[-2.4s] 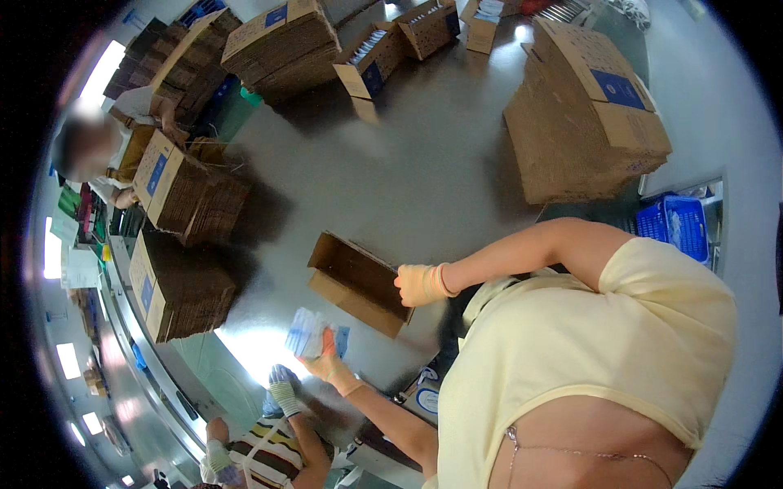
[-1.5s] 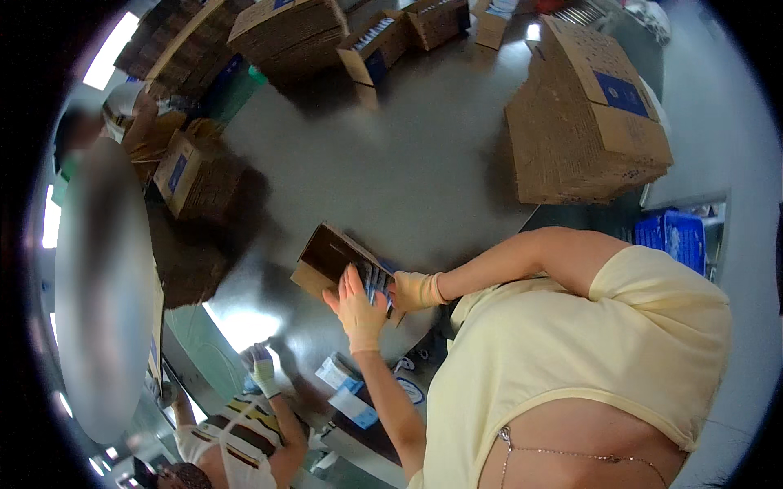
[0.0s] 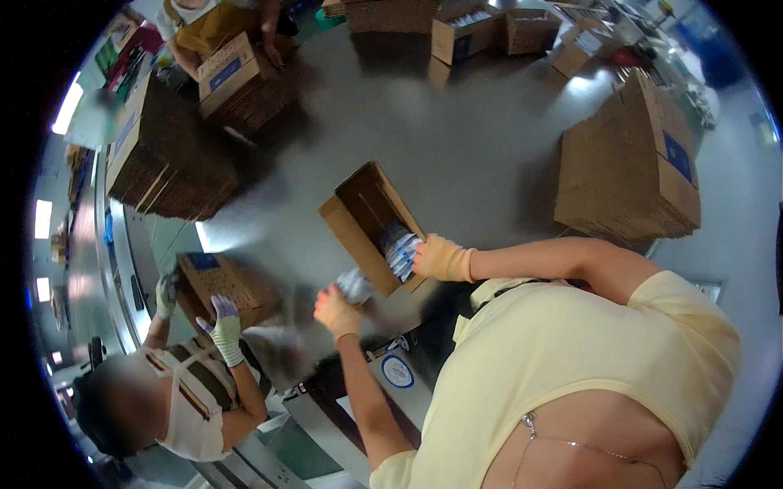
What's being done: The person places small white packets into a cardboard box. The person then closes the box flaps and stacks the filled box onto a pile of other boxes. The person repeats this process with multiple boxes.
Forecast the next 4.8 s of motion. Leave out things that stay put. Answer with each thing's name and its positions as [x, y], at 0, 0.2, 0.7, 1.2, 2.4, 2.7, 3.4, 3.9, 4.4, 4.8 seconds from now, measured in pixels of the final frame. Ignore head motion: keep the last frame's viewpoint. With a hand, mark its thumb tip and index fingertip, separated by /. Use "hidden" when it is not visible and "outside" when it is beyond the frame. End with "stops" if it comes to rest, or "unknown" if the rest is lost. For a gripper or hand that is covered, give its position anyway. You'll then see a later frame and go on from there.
open cardboard box: [373, 227] [366, 229] [329, 224] [356, 228] [364, 227] [359, 232] [364, 227] [365, 223] [535, 68] [535, 51]
bunch of white and blue packets: [401, 253] [393, 254] [373, 265] [383, 271] [394, 258] [386, 263] [385, 259] [384, 253] [533, 83] hidden
bunch of white and blue packets: [354, 286] [353, 273] [352, 228] [379, 243] [375, 232] [375, 232] [375, 232] [375, 232] hidden hidden
bunch of white and blue packets: hidden hidden [322, 358] [322, 358] [322, 358] [314, 345] [303, 224] [358, 197] hidden hidden
left hand: [352, 309]/[331, 297] [362, 286]/[347, 277] [359, 236]/[336, 219] [365, 208]/[351, 201] [323, 392]/[322, 392] [328, 345]/[312, 336] [326, 229]/[320, 219] [340, 235]/[306, 230] [371, 277]/[361, 272] [491, 159]/[481, 142]
right hand: [423, 271]/[424, 270] [417, 273]/[418, 271] [406, 271]/[408, 268] [411, 270]/[410, 267] [419, 258]/[414, 257] [411, 267]/[410, 267] [411, 269]/[409, 267] [410, 271]/[410, 266] [506, 101]/[509, 100] [623, 126]/[629, 126]

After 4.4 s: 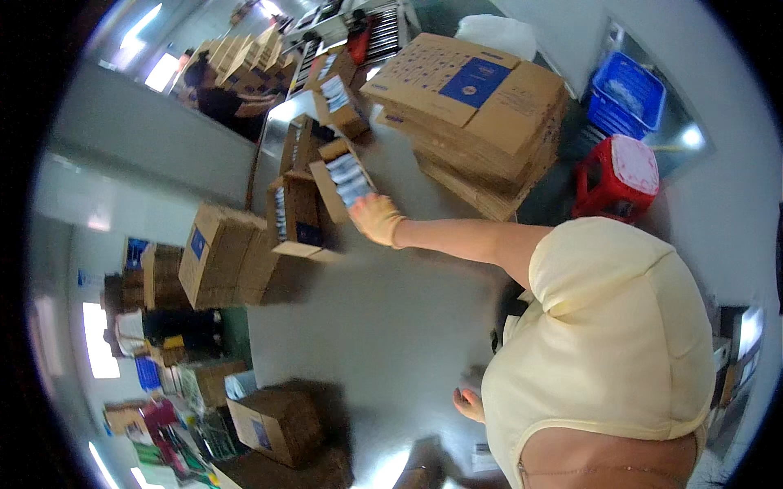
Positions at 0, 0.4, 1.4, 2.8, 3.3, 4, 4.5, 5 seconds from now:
open cardboard box: [344, 178] [328, 175] stops
open cardboard box: hidden hidden [337, 292] [447, 360] [450, 393] [438, 385] [432, 370] [424, 359]
left hand: [464, 392]/[457, 395] [407, 298]/[392, 291] [365, 337]/[371, 318] [455, 384]/[457, 368] [456, 407]/[455, 400] [458, 393]/[442, 410] [533, 408]/[528, 410] [534, 404]/[528, 408]
right hand: [366, 230]/[366, 225] [410, 180]/[413, 165] [401, 313]/[385, 267] [497, 338]/[492, 340] [493, 359]/[492, 359] [491, 360]/[489, 359] [482, 354]/[482, 353] [475, 348]/[473, 349]

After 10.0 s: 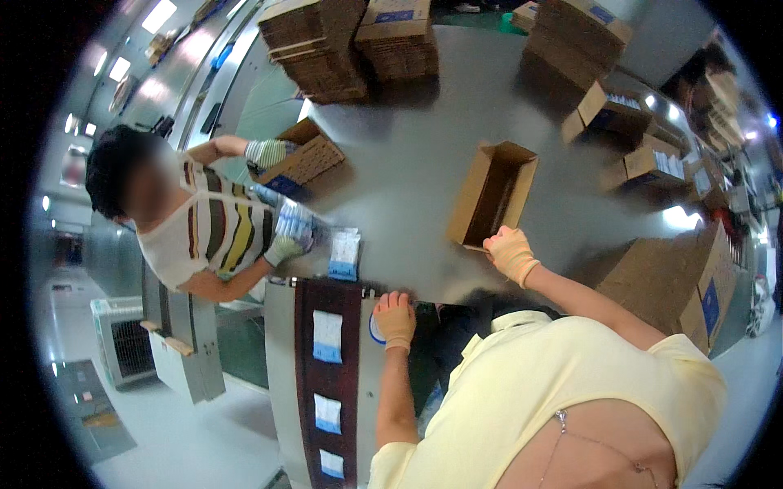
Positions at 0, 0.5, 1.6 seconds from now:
open cardboard box: [494, 196] [489, 194] [466, 196]
bunch of white and blue packets: [345, 253] [345, 253] [417, 229]
left hand: [408, 306]/[405, 297] [325, 411]/[311, 401] [398, 245]/[395, 223]

